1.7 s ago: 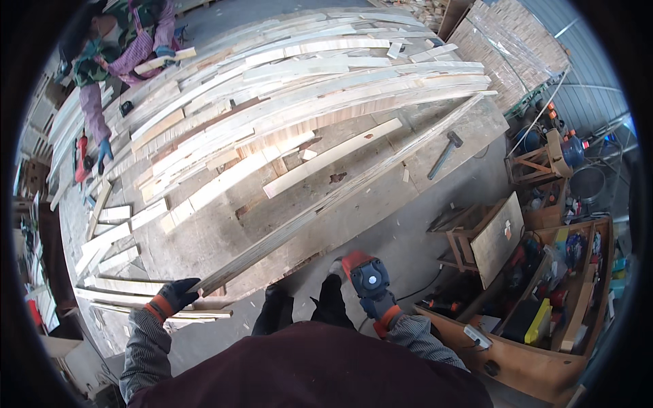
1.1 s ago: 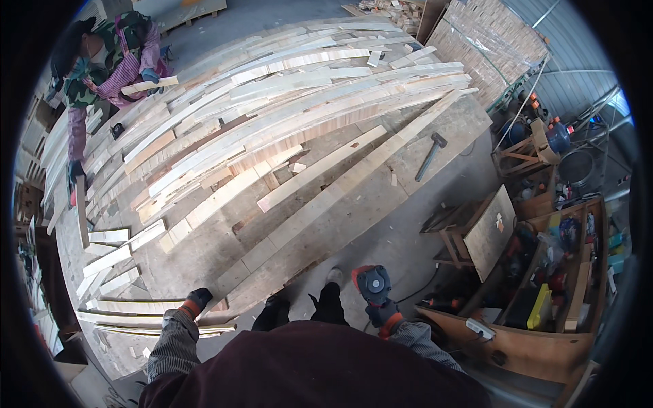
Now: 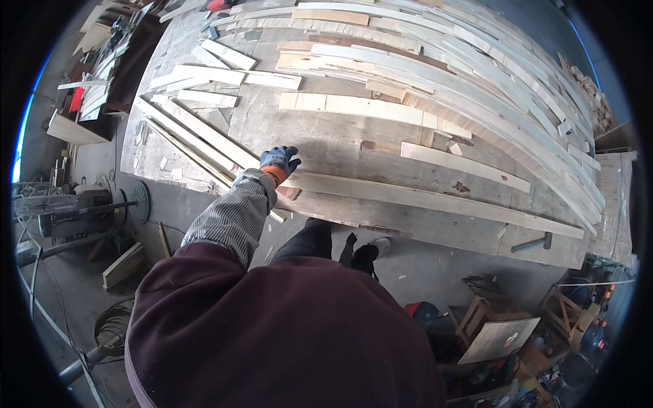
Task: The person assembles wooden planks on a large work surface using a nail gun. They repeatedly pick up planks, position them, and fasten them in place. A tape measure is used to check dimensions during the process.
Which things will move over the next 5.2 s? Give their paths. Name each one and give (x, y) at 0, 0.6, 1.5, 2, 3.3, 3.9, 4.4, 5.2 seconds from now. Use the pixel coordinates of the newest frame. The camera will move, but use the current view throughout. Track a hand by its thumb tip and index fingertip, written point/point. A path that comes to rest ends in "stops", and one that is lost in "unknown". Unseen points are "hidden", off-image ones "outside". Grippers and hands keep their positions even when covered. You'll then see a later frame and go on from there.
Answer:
red and black nail gun: (420, 315) (415, 314) (400, 325) (424, 317) (493, 339) (548, 287) (561, 239) (581, 244)
long layered wooden plank: (428, 201) (429, 197) (448, 192) (467, 187) (467, 187) (465, 200) (469, 213) (462, 208)
left hand: (299, 164)/(295, 154) (315, 194)/(318, 170) (353, 194)/(367, 165) (361, 202)/(366, 173) (483, 235)/(492, 215) (510, 196)/(509, 190) (513, 205)/(513, 197) (507, 199)/(508, 193)
right hand: (401, 318)/(397, 319) (393, 323)/(395, 321) (373, 332)/(374, 333) (394, 319)/(394, 320) (473, 344)/(473, 345) (525, 301)/(523, 300) (541, 260)/(539, 266) (562, 259)/(561, 259)

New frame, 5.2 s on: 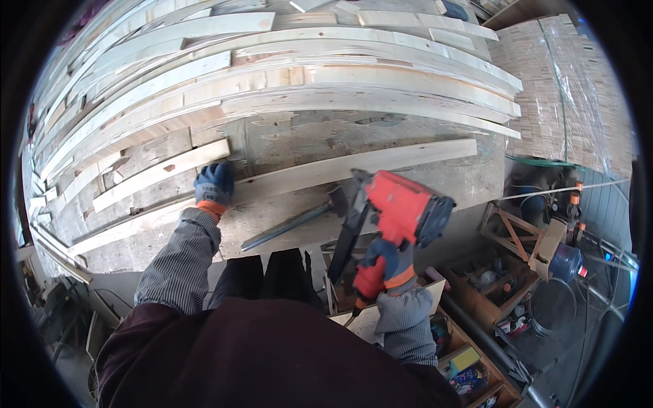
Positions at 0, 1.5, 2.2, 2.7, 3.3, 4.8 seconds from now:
red and black nail gun: (393, 219) (371, 340) (360, 329) (372, 329) (372, 329) hidden
blue-handled hammer: (302, 218) (302, 218) (302, 218) (302, 218) (331, 219) (245, 195)
long layered wooden plank: (194, 207) (189, 177) (191, 191) (195, 175) (207, 195) (181, 190)
left hand: (230, 174)/(228, 165) (233, 185)/(232, 160) (242, 195)/(245, 176) (237, 154)/(232, 146) (243, 204)/(239, 171) (192, 234)/(177, 212)
right hand: (378, 240)/(377, 240) (354, 334)/(357, 338) (350, 322)/(360, 327) (286, 214)/(301, 200) (317, 240)/(330, 228) (211, 249)/(216, 236)

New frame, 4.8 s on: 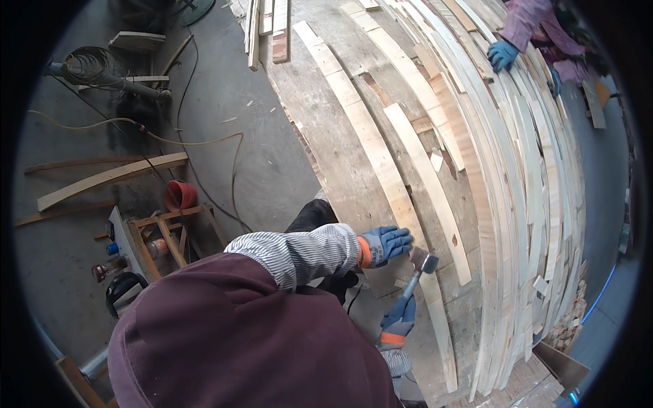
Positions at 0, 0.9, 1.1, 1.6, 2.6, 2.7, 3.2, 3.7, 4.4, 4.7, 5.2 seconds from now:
blue-handled hammer: (415, 278) (379, 147) (388, 142) (361, 103) (340, 67) (349, 73) (339, 78) (348, 78) (418, 227) (434, 337) (392, 343)
long layered wooden plank: (402, 209) (391, 175) (388, 166) (389, 162) (391, 151) (390, 146) (387, 144) (384, 147) (407, 231) (408, 231) (415, 237)
left hand: (385, 254)/(409, 240) (382, 211)/(400, 199) (381, 210)/(399, 199) (385, 212)/(398, 201) (389, 214)/(402, 208) (391, 216)/(405, 210) (392, 214)/(405, 207) (383, 195)/(398, 193) (357, 199)/(383, 187) (349, 191)/(379, 172) (379, 211)/(413, 195)
right hand: (401, 299)/(404, 291) (397, 170)/(400, 157) (399, 172)/(401, 161) (379, 131)/(388, 123) (362, 83)/(368, 78) (369, 90)/(374, 84) (362, 93)/(365, 88) (372, 99)/(374, 94) (399, 238)/(409, 229) (421, 339)/(423, 336) (376, 334)/(380, 333)

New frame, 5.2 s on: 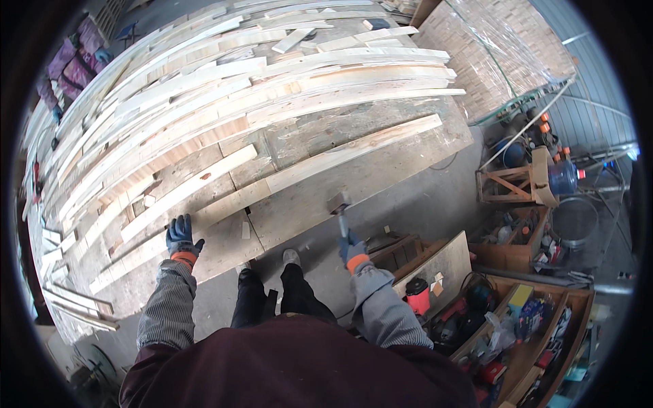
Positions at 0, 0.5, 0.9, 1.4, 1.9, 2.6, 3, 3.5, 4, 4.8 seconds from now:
blue-handled hammer: (343, 222) (324, 221) (331, 219) (323, 216) (326, 215) (327, 224) (324, 216) (329, 223) (333, 217) (326, 224)
long layered wooden plank: (227, 206) (223, 199) (226, 199) (216, 211) (213, 210) (177, 219) (209, 216) (213, 225) (208, 224) (249, 260)
left hand: (201, 244)/(184, 215) (196, 222)/(193, 208) (202, 225)/(195, 206) (200, 234)/(191, 213) (192, 237)/(184, 214) (185, 233)/(183, 207) (186, 254)/(179, 225) (191, 261)/(182, 233) (193, 251)/(185, 228) (230, 293)/(219, 280)
right hand: (339, 238)/(343, 230) (329, 231)/(336, 228) (334, 227)/(341, 227) (339, 227)/(350, 223) (342, 221)/(350, 218) (340, 215)/(347, 210) (337, 219)/(344, 212) (337, 227)/(342, 218) (346, 219)/(349, 210) (326, 230)/(325, 227)

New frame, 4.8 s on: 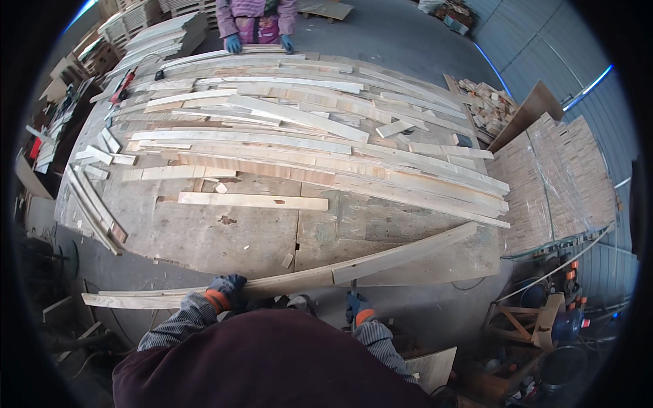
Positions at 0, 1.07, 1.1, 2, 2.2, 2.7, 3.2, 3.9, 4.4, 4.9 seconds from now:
blue-handled hammer: (354, 289) (334, 289) (334, 288) (363, 268) (346, 263) (314, 266) stops
long layered wooden plank: (276, 285) (302, 139) (302, 138) (306, 124) stops
long layered plank with white top strip: (296, 143) (296, 143) (296, 143) (296, 143) (309, 155) (313, 210) (315, 257) (301, 257) (303, 257) (286, 254)
left hand: (245, 299)/(242, 284) (283, 146)/(286, 128) (285, 145)/(286, 128) (278, 164)/(278, 143) (277, 167)/(277, 150) (266, 232)/(260, 207) (262, 287)/(254, 257) (248, 290)/(239, 259) (241, 283)/(233, 254) (234, 274)/(227, 246)
right hand: (347, 295)/(347, 293) (323, 301)/(326, 301) (323, 301)/(326, 301) (351, 290)/(363, 281) (334, 280)/(342, 273) (385, 227)/(378, 226) (431, 222)/(418, 221) (414, 220)/(409, 223) (419, 222)/(411, 218) (430, 227)/(421, 218)

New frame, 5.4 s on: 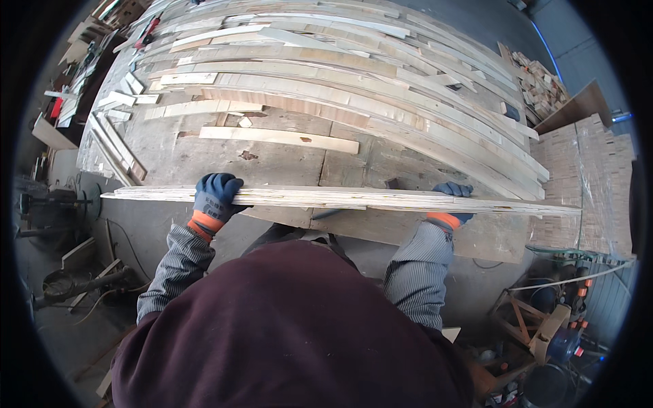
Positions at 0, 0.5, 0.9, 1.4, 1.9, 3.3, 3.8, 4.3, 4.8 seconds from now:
long layered wooden plank: (349, 61) (349, 61) (349, 61) (349, 61) (335, 75) (319, 67) stops
long layered plank with white top strip: (306, 197) (290, 180) (327, 87) (330, 80) stops
left hand: (246, 206)/(239, 184) (239, 191)/(239, 159) (302, 90)/(304, 69) (317, 88)/(316, 73) (337, 82)/(338, 67) (296, 162)/(293, 141) (242, 286)/(240, 283) (241, 279)/(238, 272) (228, 309)/(228, 308)
right hand: (475, 194)/(467, 191) (449, 194)/(438, 179) (446, 153)/(439, 160) (392, 162)/(406, 166) (388, 160)/(405, 167) (387, 157)/(396, 158) (384, 201)/(386, 198) (336, 208)/(337, 206) (290, 206)/(292, 204)

